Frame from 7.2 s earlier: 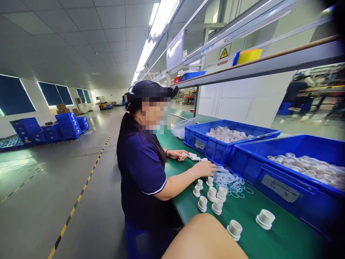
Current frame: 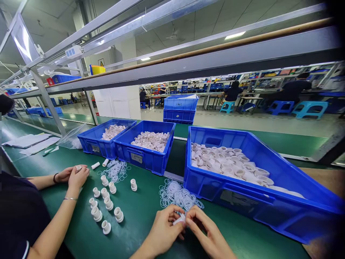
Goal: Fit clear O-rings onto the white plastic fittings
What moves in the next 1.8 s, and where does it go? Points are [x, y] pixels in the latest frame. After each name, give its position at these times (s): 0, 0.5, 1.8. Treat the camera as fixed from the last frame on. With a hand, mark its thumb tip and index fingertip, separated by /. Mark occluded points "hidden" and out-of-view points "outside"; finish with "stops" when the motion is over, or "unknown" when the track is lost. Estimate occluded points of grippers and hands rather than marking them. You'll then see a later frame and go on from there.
white plastic fitting: [180, 219] [181, 217] [158, 194]
clear O-ring: [183, 217] [184, 214] [161, 193]
left hand: [189, 221]/[185, 214] [184, 217]/[180, 214] [159, 195]/[157, 192]
right hand: [186, 216]/[188, 226] [185, 215]/[187, 221] [186, 213]/[184, 215]

